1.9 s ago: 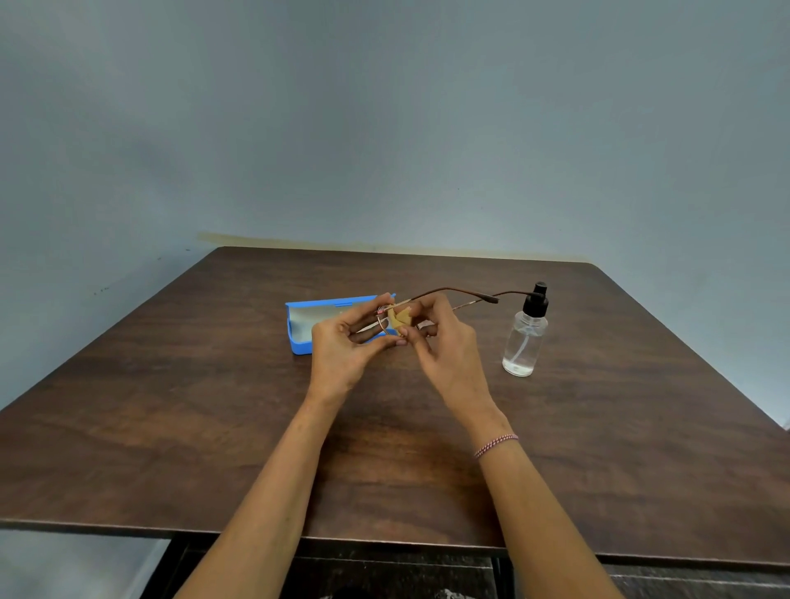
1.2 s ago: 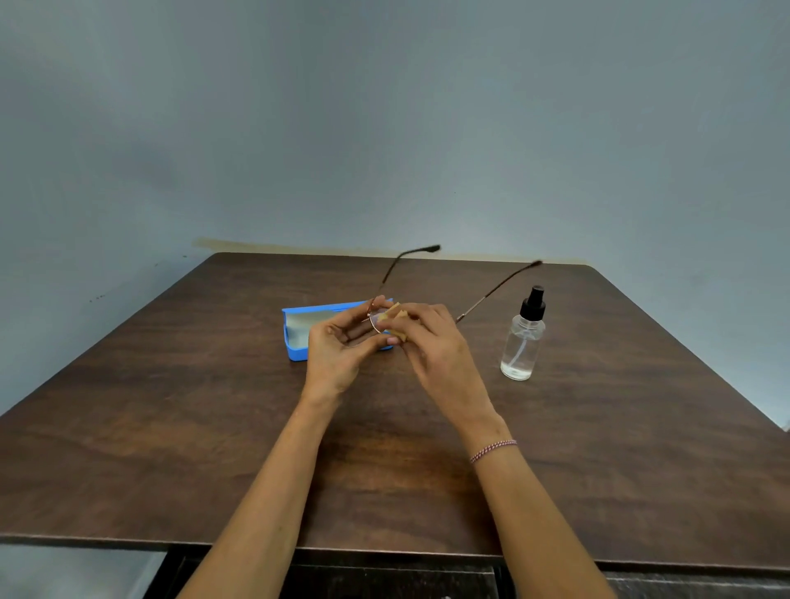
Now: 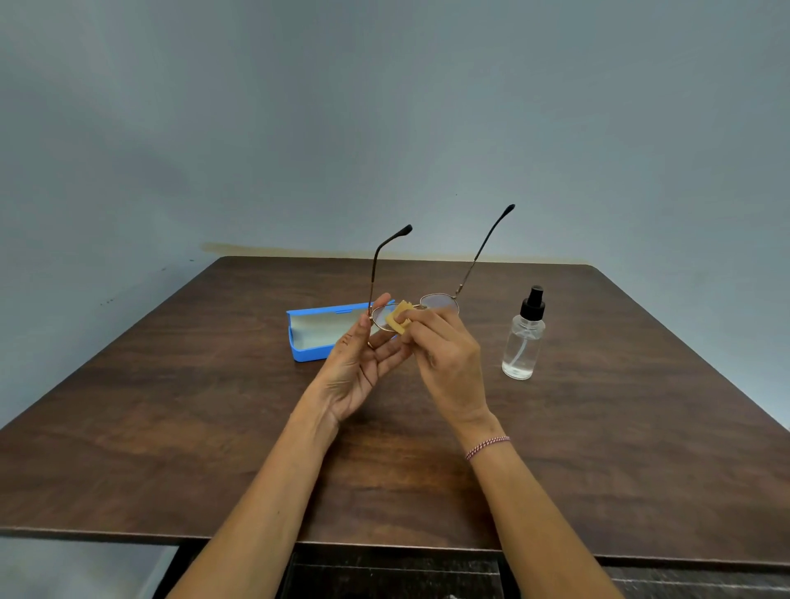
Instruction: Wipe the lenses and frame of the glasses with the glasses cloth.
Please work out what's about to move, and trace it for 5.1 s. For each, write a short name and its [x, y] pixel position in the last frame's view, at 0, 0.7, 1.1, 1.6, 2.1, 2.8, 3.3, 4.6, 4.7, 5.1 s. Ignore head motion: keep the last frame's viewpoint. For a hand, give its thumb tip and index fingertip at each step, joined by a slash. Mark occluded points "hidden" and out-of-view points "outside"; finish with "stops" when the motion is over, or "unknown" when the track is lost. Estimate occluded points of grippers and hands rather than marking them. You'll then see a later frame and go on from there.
yellow glasses cloth: [399, 316] [393, 316] [388, 316] [386, 309] [394, 307] [430, 297] [386, 319] stops
right hand: [411, 326]/[405, 334] [406, 328]/[395, 322] [394, 336]/[389, 322] [401, 327]/[391, 307] [408, 320]/[407, 307] [436, 301]/[441, 290] [389, 329]/[392, 326] [405, 335]/[391, 313] stops

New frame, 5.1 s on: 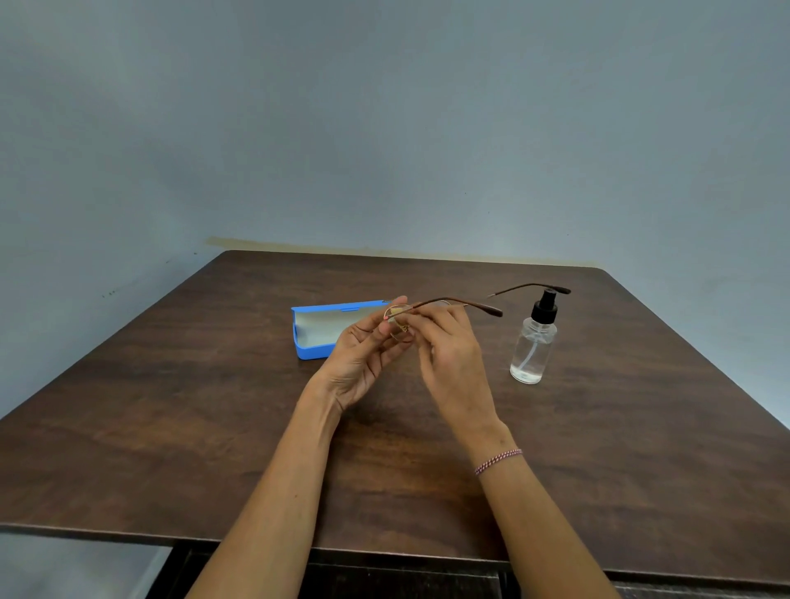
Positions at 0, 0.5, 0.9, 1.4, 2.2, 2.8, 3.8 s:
right hand: [417, 334]/[405, 314] [401, 335]/[389, 313] [402, 334]/[392, 313] [411, 330]/[400, 308] [411, 329]/[404, 311] stops

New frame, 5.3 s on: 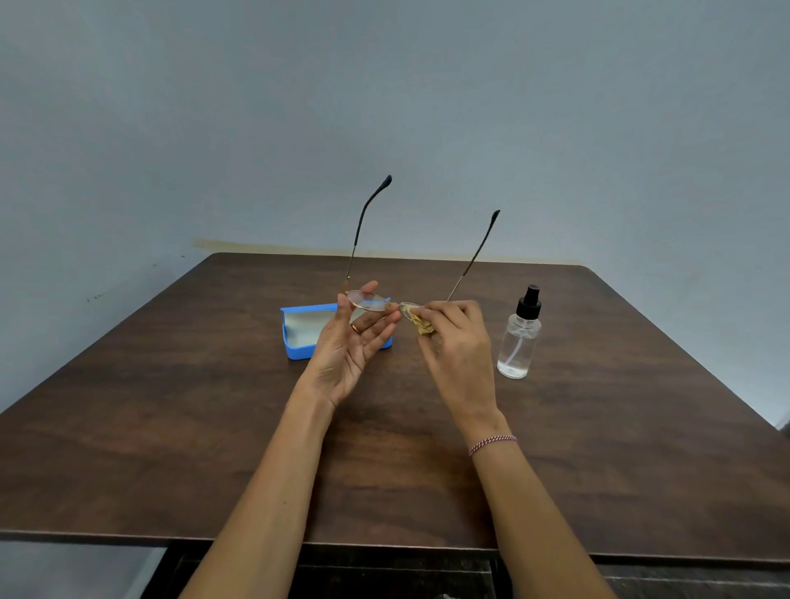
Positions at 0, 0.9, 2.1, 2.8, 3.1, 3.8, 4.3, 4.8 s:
round wire-frame glasses: [399, 304] [372, 309] [372, 321] [365, 317] stops
yellow glasses cloth: [418, 320] [398, 330] [384, 322] [383, 323] [386, 321] [379, 325] [379, 323] [386, 323]
left hand: [347, 292]/[378, 287] [383, 305]/[404, 299] [387, 321]/[405, 312] [378, 314]/[392, 303] [388, 323]/[404, 312] [374, 310]/[389, 301] [375, 310]/[387, 300] [384, 315]/[396, 303]
right hand: [425, 326]/[423, 307] [399, 335]/[396, 317] [405, 329]/[393, 309] [397, 333]/[390, 316] [399, 331]/[392, 315] [395, 334]/[388, 320] [390, 334]/[382, 313] [399, 331]/[391, 311]

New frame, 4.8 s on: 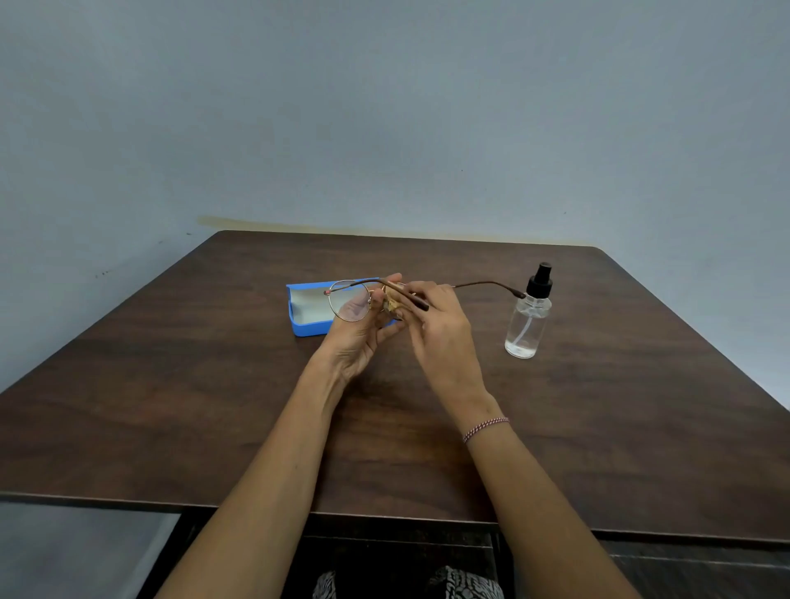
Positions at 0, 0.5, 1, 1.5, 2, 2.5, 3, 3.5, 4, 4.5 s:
round wire-frame glasses: [373, 293] [375, 293] [373, 291] [368, 285] [378, 280] [394, 277] [412, 274] [423, 251] [414, 245] [401, 239]
yellow glasses cloth: [393, 299] [394, 305] [392, 297] [403, 304] [404, 296] [434, 292] [450, 285] [457, 266] [479, 232] [429, 249]
left hand: [391, 290]/[403, 279] [390, 285]/[401, 285] [392, 287]/[398, 279] [379, 279]/[387, 277] [380, 279]/[402, 276] [387, 286]/[395, 273] [417, 284]/[418, 277] [439, 256]/[439, 250] [434, 251]/[430, 253] [417, 245]/[414, 244]
right hand: [405, 308]/[398, 287] [408, 309]/[397, 284] [409, 314]/[399, 290] [401, 313]/[403, 292] [415, 300]/[409, 285] [425, 288]/[420, 282] [449, 274]/[436, 272] [457, 253]/[445, 251] [473, 237]/[478, 219] [437, 260]/[436, 232]

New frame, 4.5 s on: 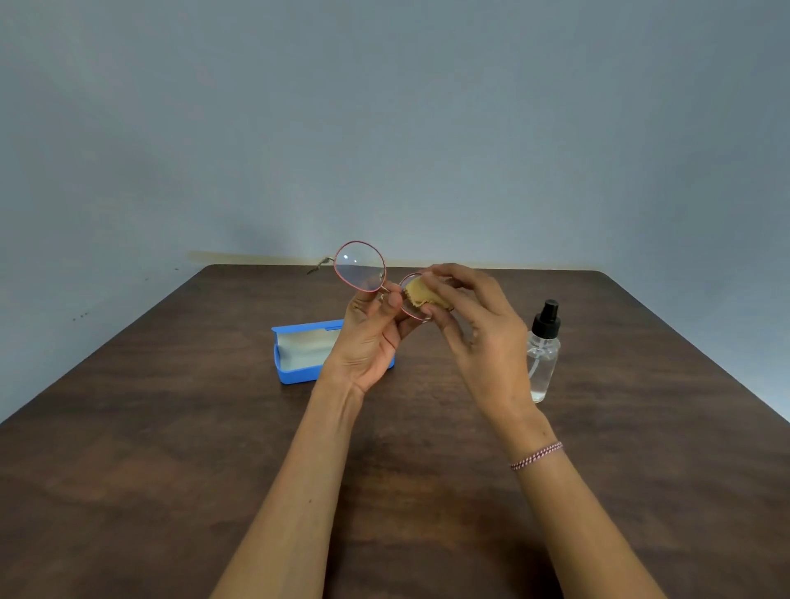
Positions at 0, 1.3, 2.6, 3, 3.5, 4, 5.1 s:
round wire-frame glasses: [391, 285] [387, 285] [378, 280] [385, 281] [396, 285] [375, 277] [400, 288]
yellow glasses cloth: [425, 293] [409, 299] [410, 305] [403, 309] [413, 295] [417, 297] [428, 299]
left hand: [410, 293]/[407, 289] [401, 285]/[417, 253] [391, 279]/[412, 257] [396, 279]/[420, 260] [406, 286]/[430, 269] [390, 277]/[410, 258] [416, 289]/[418, 252]
right hand: [433, 304]/[431, 274] [426, 308]/[416, 279] [428, 313]/[419, 289] [422, 314]/[411, 289] [433, 307]/[420, 277] [434, 305]/[425, 285] [414, 316]/[429, 272]

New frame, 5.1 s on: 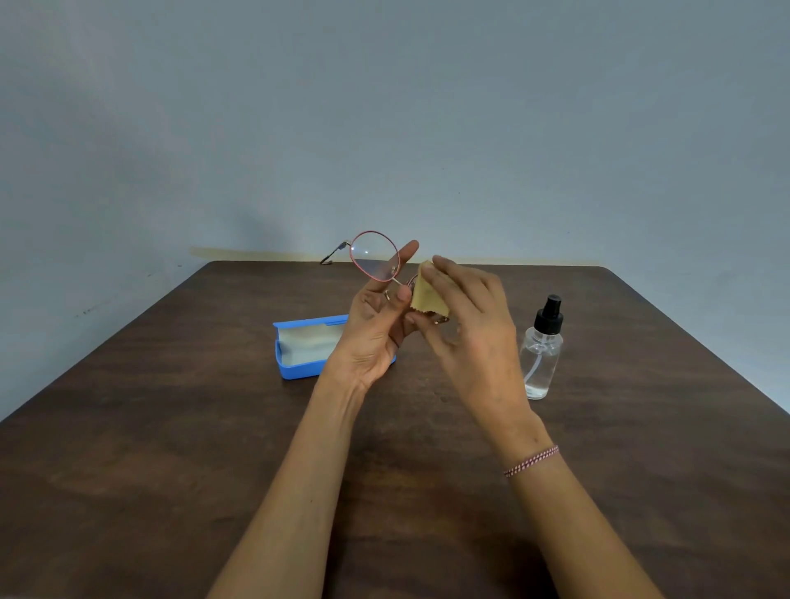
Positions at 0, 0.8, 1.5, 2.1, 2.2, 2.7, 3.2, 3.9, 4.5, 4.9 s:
round wire-frame glasses: [400, 283] [402, 288] [405, 297] [406, 292] [407, 291] [407, 284] [411, 281] [417, 292] [415, 295] [413, 300]
yellow glasses cloth: [428, 294] [436, 308] [440, 316] [436, 296] [442, 293] [411, 296] [410, 299] [436, 287] [432, 287] [425, 292]
left hand: [417, 284]/[419, 247] [417, 286]/[427, 249] [369, 270]/[381, 237] [370, 266]/[380, 236] [373, 266]/[383, 237] [385, 272]/[394, 238] [398, 279]/[408, 245] [422, 297]/[431, 258] [420, 300]/[428, 261] [423, 307]/[433, 272]
right hand: [415, 312]/[430, 267] [411, 323]/[428, 282] [418, 329]/[428, 288] [446, 292]/[442, 272] [456, 293]/[445, 269] [424, 305]/[417, 279] [428, 310]/[411, 280] [444, 290]/[440, 261] [443, 292]/[436, 267] [445, 295]/[431, 265]

